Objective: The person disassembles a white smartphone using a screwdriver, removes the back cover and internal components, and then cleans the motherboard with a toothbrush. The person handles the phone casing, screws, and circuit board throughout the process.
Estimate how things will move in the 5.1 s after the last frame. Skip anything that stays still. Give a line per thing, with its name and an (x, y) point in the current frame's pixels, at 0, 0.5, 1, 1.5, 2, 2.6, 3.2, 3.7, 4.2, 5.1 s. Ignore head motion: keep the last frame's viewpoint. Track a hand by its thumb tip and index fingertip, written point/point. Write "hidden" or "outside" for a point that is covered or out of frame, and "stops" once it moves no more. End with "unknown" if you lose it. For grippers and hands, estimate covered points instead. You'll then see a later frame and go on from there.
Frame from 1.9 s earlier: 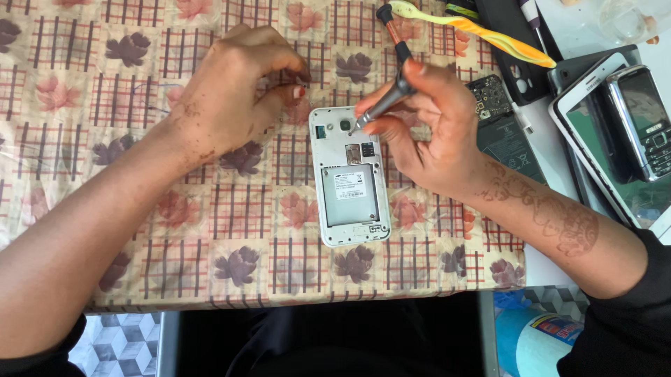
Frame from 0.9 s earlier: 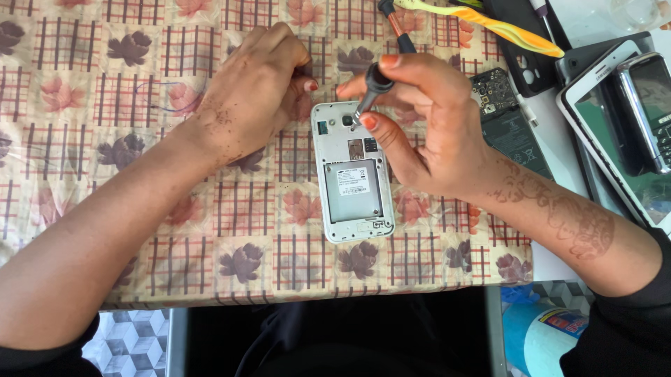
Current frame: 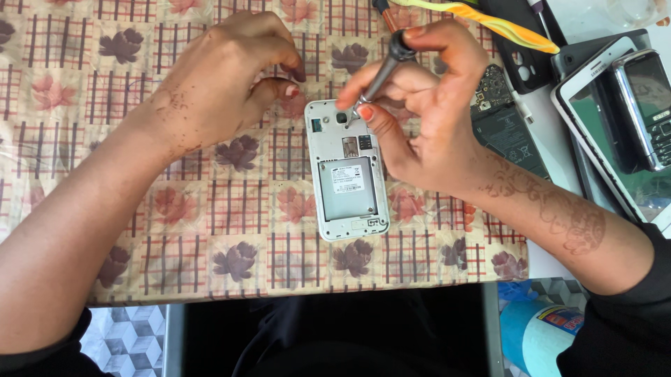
silver precision screwdriver: (379, 80) (383, 81) (383, 97) (359, 114) (359, 113) (390, 76) (385, 78) (369, 81) (320, 48) (323, 76)
left hand: (288, 87)/(293, 72) (294, 123)/(290, 107) (282, 130)/(292, 114) (281, 131)/(280, 114) (280, 132)/(277, 113) (278, 130)/(284, 113) (286, 126)/(282, 112) (313, 113)/(309, 105) (314, 115)/(301, 96) (308, 112)/(303, 95)
right hand: (367, 104)/(405, 55) (367, 113)/(415, 45) (358, 114)/(420, 55) (346, 130)/(374, 91) (344, 128)/(376, 85) (366, 87)/(414, 54) (367, 89)/(408, 53) (350, 90)/(389, 64) (314, 77)/(341, 14) (316, 103)/(344, 51)

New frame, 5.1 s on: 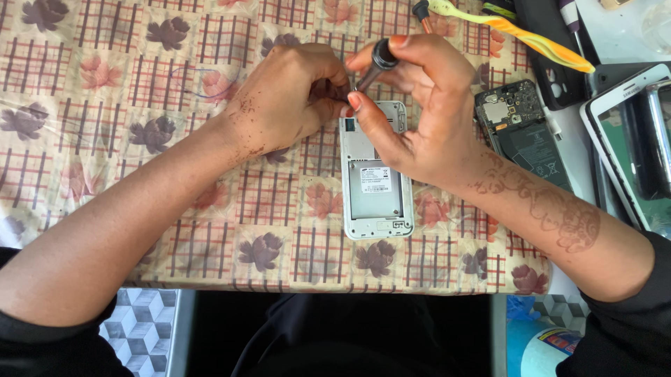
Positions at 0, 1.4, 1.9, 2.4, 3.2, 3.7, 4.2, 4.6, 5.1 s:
silver precision screwdriver: (370, 75) (375, 72) (381, 62) (365, 77) (378, 55) (388, 43) (427, 50) (401, 180) (390, 182)
left hand: (341, 111)/(338, 93) (347, 114)/(337, 93) (341, 149)/(331, 100) (323, 92)/(317, 71) (314, 80)/(318, 71) (321, 87)/(319, 72) (339, 101)/(326, 81) (352, 175)/(362, 101) (354, 174)/(363, 103)
right hand: (356, 102)/(399, 52) (357, 92)/(408, 40) (362, 88)/(418, 26) (356, 98)/(403, 28) (365, 81)/outside (372, 54)/outside (403, 59)/outside (396, 200)/(444, 135) (384, 206)/(425, 140)

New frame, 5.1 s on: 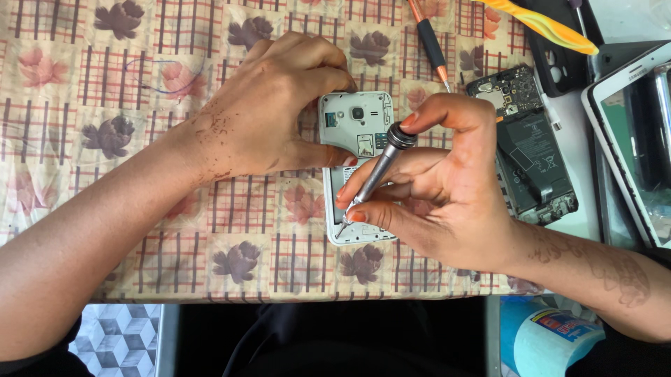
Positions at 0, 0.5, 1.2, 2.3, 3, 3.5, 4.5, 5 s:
silver precision screwdriver: (374, 178) (376, 174) (372, 174) (382, 188) (590, 52) (620, 53) (611, 50) (612, 55)
left hand: (340, 165)/(347, 88) (339, 166)/(345, 90) (338, 167)/(344, 91) (325, 246)/(375, 111) (330, 239)/(377, 114) (325, 242)/(375, 120) (327, 242)/(376, 121) (332, 243)/(378, 119)
right hand: (369, 203)/(411, 133) (370, 198)/(412, 126) (366, 199)/(406, 127) (382, 208)/(429, 153) (544, 67)/(541, 63) (593, 65)/(596, 66) (587, 69)/(606, 60) (601, 55)/(590, 52)

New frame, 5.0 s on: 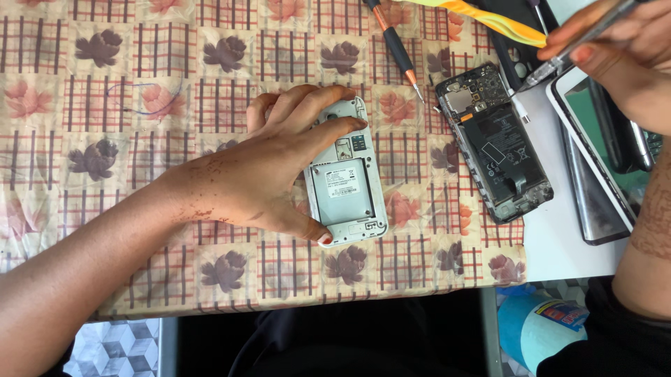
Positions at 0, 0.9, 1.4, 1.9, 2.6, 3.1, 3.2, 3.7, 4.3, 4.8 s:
white smartphone with open back: (341, 172) (341, 172) (334, 157) stops
left hand: (317, 250)/(354, 123) (311, 265)/(354, 109) (311, 253)/(347, 97) (310, 250)/(345, 89) stops
right hand: (572, 43)/(560, 40) (583, 29)/(579, 27) (569, 37)/(580, 24) (585, 32)/(597, 28) (596, 37)/(603, 37) (586, 32)/(594, 36) (586, 30)/(595, 29) (592, 32)/(590, 35) (616, 25)/(603, 36) (613, 27)/(607, 42)

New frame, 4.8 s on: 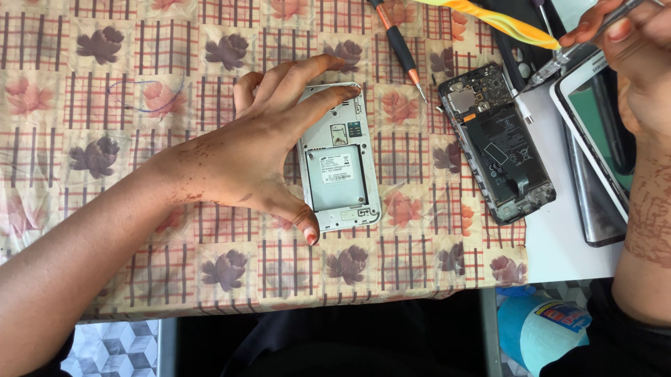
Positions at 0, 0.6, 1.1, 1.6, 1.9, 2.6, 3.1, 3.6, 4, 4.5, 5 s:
silver precision screwdriver: (586, 43) (586, 43) (583, 45) (575, 41) (578, 42) (582, 45) (582, 32) (382, 52) (372, 73) (346, 190) (335, 201)
left hand: (308, 250)/(344, 87) (307, 249)/(342, 87) (308, 250)/(343, 89) (304, 250)/(344, 90) (306, 250)/(343, 89) (305, 249)/(345, 90) (320, 199)/(328, 66) (325, 157)/(319, 148) (310, 167)/(307, 151) (297, 163)/(280, 71) (313, 163)/(305, 69)
right hand: (611, 30)/(605, 45) (613, 30)/(593, 40) (610, 25)/(593, 37) (593, 31)/(584, 39) (586, 34)/(585, 35) (610, 27)/(603, 49) (652, 17)/(627, 33) (404, 32)/outside (390, 64)/outside (366, 193)/(385, 151) (352, 197)/(358, 162)

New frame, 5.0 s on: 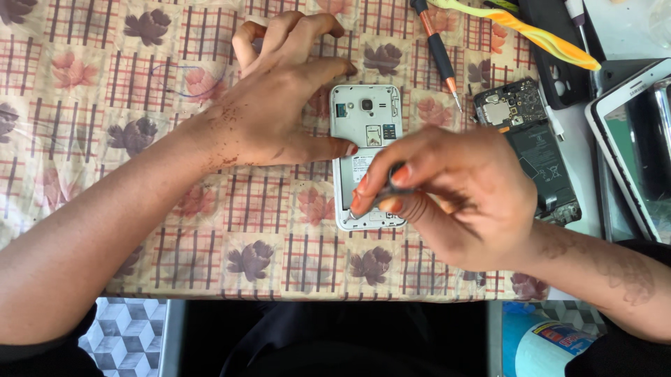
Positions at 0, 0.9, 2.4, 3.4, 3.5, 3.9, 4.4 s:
silver precision screwdriver: (377, 197) (357, 194) (361, 194) (358, 197) (349, 197) (371, 147) (365, 114)
left hand: (344, 163)/(345, 72) (338, 161)/(347, 86) (333, 162)/(352, 81) (346, 147)/(357, 75) (345, 152)/(356, 78) (346, 127)/(352, 67) (284, 110)/(281, 66)
right hand: (392, 195)/(407, 160) (353, 218)/(354, 163) (357, 212)/(369, 162) (347, 227)/(368, 180) (346, 221)/(369, 176) (355, 170)/(408, 95) (364, 124)/(373, 83)

